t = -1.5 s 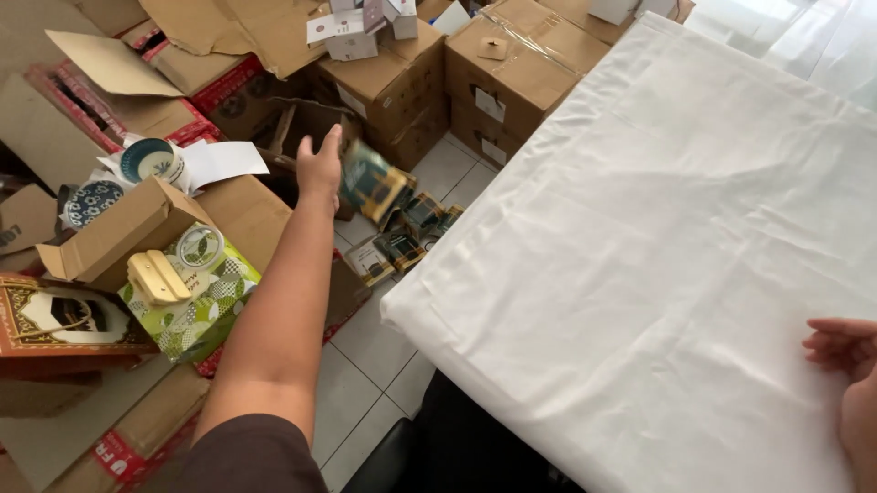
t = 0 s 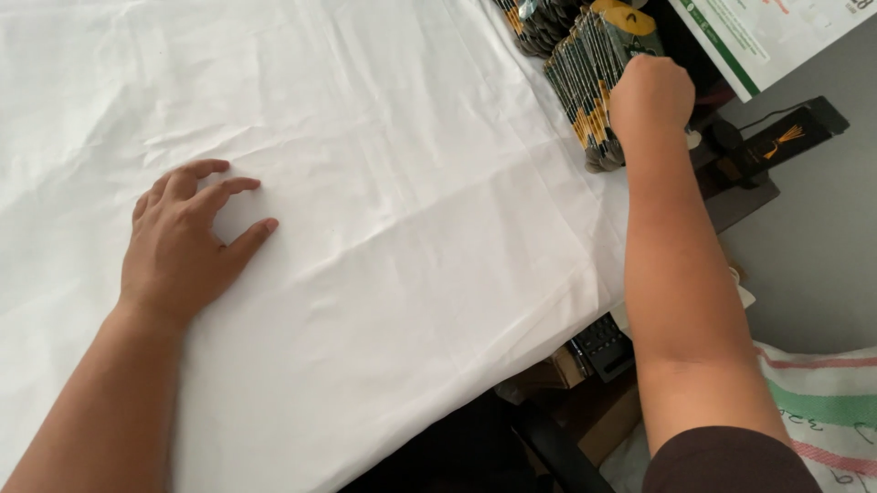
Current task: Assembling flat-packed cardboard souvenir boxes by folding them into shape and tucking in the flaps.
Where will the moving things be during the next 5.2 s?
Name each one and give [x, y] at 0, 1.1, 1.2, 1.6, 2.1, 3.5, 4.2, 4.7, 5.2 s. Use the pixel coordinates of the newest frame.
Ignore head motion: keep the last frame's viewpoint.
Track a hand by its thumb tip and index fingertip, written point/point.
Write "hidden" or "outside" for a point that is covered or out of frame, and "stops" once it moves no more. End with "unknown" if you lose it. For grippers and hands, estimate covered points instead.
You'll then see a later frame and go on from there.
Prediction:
green and gold souvenir box: [633, 44] [198, 178] [186, 179] [209, 110] [203, 139] [197, 171] [187, 171] [175, 188] [181, 193]
left hand: [266, 226]/[254, 192] [119, 164]/[161, 182] [106, 160]/[150, 179] outside/[67, 141] [115, 168]/[141, 162] [241, 213]/[97, 125] [198, 252]/outside [116, 208]/[163, 205] [114, 183]/[130, 195]
right hand: [632, 92]/[639, 104] [254, 146]/[233, 141] [285, 138]/[271, 75] [269, 143]/[278, 130] [262, 129]/[239, 114] [246, 177]/[306, 49] [247, 174]/[222, 151] [207, 194]/[186, 192] [227, 180]/[251, 172]

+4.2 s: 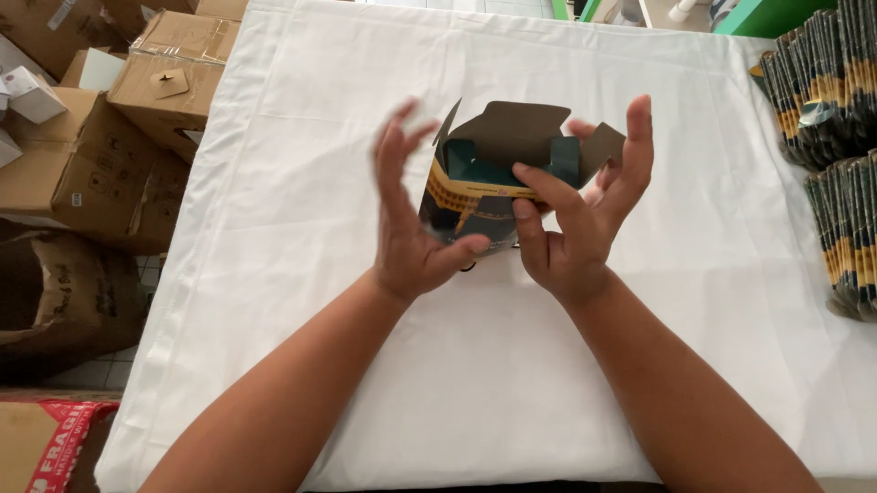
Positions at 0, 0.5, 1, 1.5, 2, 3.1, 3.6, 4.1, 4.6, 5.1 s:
green and gold souvenir box: [499, 181] [494, 193] [491, 196] [495, 195] [511, 182] [500, 185] [493, 184] [509, 194] [526, 202] [528, 201]
left hand: [481, 245]/[398, 126] [460, 195]/[477, 201] [460, 175]/[466, 187] [451, 180]/[456, 144] [494, 240]/[500, 191] [465, 221]/[474, 218] [427, 171]/[423, 100] [495, 244]/[504, 223] [514, 277]/[523, 200] [499, 240]/[522, 216]
right hand: [529, 196]/[516, 171] [511, 205]/[494, 197] [525, 198]/[539, 197] [556, 212]/[560, 169] [540, 216]/[550, 179] [511, 237]/[519, 212] [536, 202]/[550, 174] [521, 220]/[519, 194] [535, 229]/[540, 211] [541, 216]/[543, 208]

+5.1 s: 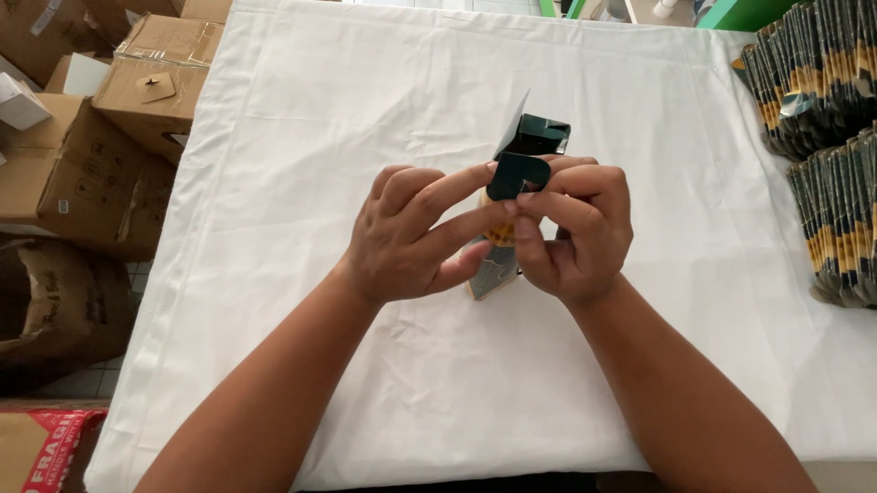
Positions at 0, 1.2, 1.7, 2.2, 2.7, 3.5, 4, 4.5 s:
green and gold souvenir box: [513, 194] [471, 158] [477, 157] [491, 149] [503, 166] [496, 163] [490, 161] [476, 168]
left hand: [485, 234]/[507, 209] [459, 200]/[471, 185] [498, 221]/[462, 175] [440, 178]/[459, 164] [465, 190]/[477, 155] [460, 187]/[476, 155] [469, 197]/[479, 160] [456, 181]/[455, 129]
right hand: [526, 209]/[527, 201] [492, 204]/[487, 195] [505, 210]/[492, 199] [488, 176]/[502, 155] [500, 168]/[501, 169] [502, 169]/[494, 180] [501, 170]/[489, 177] [526, 170]/[510, 141]

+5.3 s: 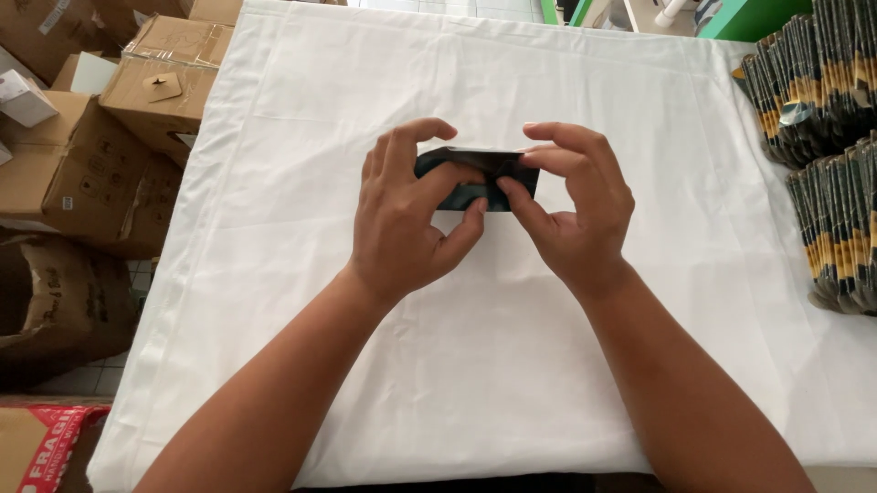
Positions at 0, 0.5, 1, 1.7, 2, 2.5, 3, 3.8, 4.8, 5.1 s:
green and gold souvenir box: [480, 178] [470, 180] [478, 167] [483, 176] [466, 180] [507, 220] [466, 167] [496, 195] [479, 154] [481, 170]
left hand: [477, 194]/[475, 182] [475, 186]/[473, 192] [439, 195]/[424, 152] [458, 212]/[419, 137] [492, 244]/[462, 173] [489, 280]/[489, 234] [473, 224]/[453, 165] [479, 238]/[477, 197] [505, 222]/[446, 139] [445, 186]/[431, 162]
right hand: [509, 170]/[527, 161] [491, 209]/[511, 174] [515, 185]/[530, 166] [485, 224]/[511, 158] [507, 205]/[517, 151] [548, 178]/[539, 167] [496, 194]/[503, 129] [514, 172]/[532, 163] [492, 189]/[540, 115] [500, 197]/[538, 128]

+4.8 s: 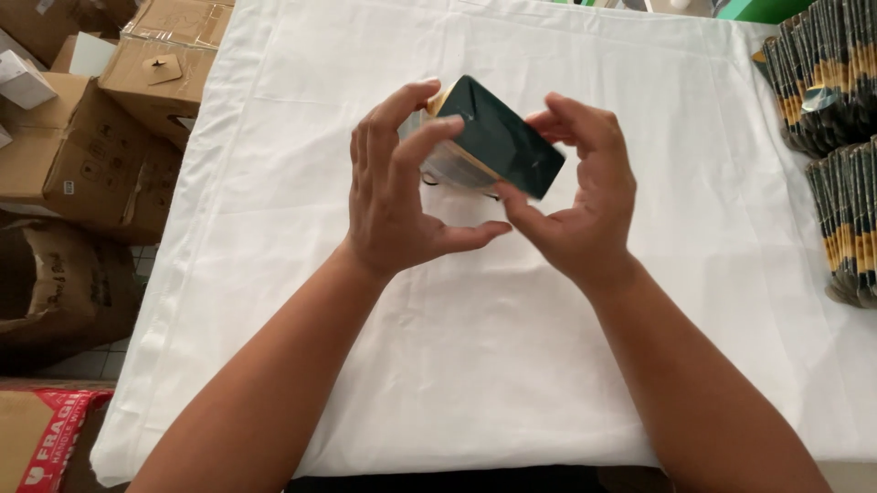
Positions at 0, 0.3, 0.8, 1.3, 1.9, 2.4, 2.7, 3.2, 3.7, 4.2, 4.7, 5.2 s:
green and gold souvenir box: [489, 141] [491, 158] [488, 167] [491, 174] [510, 92] [496, 167] [507, 175] [499, 182] [502, 183] [499, 181] [511, 185] [507, 184]
left hand: [514, 213]/[454, 124] [453, 175]/[438, 148] [442, 182]/[469, 145] [452, 210]/[481, 160] [463, 167]/[430, 125] [520, 232]/[467, 119] [505, 225]/[473, 146] [503, 224]/[475, 148] [497, 228]/[472, 152] [501, 223]/[445, 114] [482, 179]/[495, 146] [476, 178]/[490, 164]
right hand: [502, 178]/[555, 99] [510, 186]/[553, 113] [509, 190]/[528, 142] [518, 201]/[514, 175] [572, 104]/[543, 111] [535, 226]/[530, 103] [629, 83]/[574, 97] [553, 135]/[564, 170] [546, 129]/[550, 152] [550, 141]/[526, 166] [562, 148]/[572, 137] [520, 211]/[519, 162]

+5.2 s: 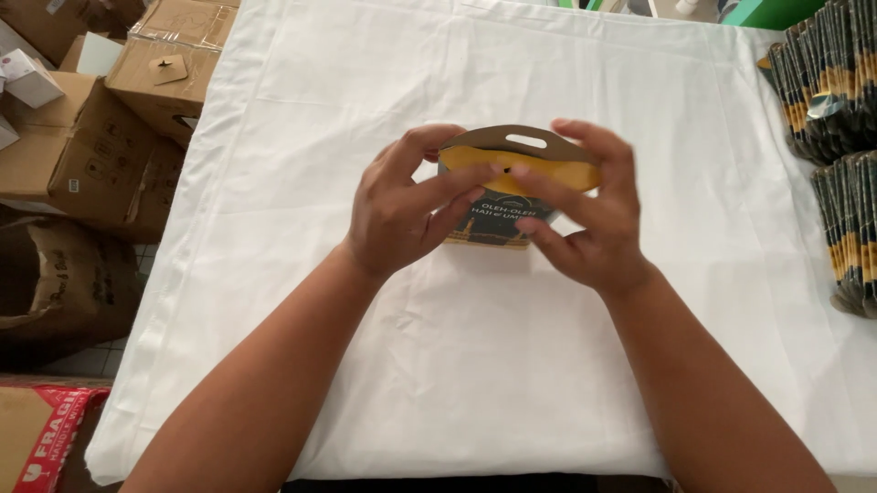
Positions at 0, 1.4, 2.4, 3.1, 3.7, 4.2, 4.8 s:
green and gold souvenir box: [507, 189] [488, 184] [505, 202] [482, 209] [493, 206] [513, 210] [521, 196]
left hand: [476, 182]/[490, 168] [487, 175]/[464, 136] [472, 167]/[479, 175] [483, 173]/[435, 121] [485, 184]/[469, 179] [511, 228]/[491, 208] [488, 208]/[494, 189]
right hand: [520, 216]/[519, 166] [532, 197]/[603, 128] [566, 176]/[526, 173] [504, 209]/[497, 184] [539, 195]/[537, 179] [523, 198]/[516, 188] [570, 209]/[577, 175]

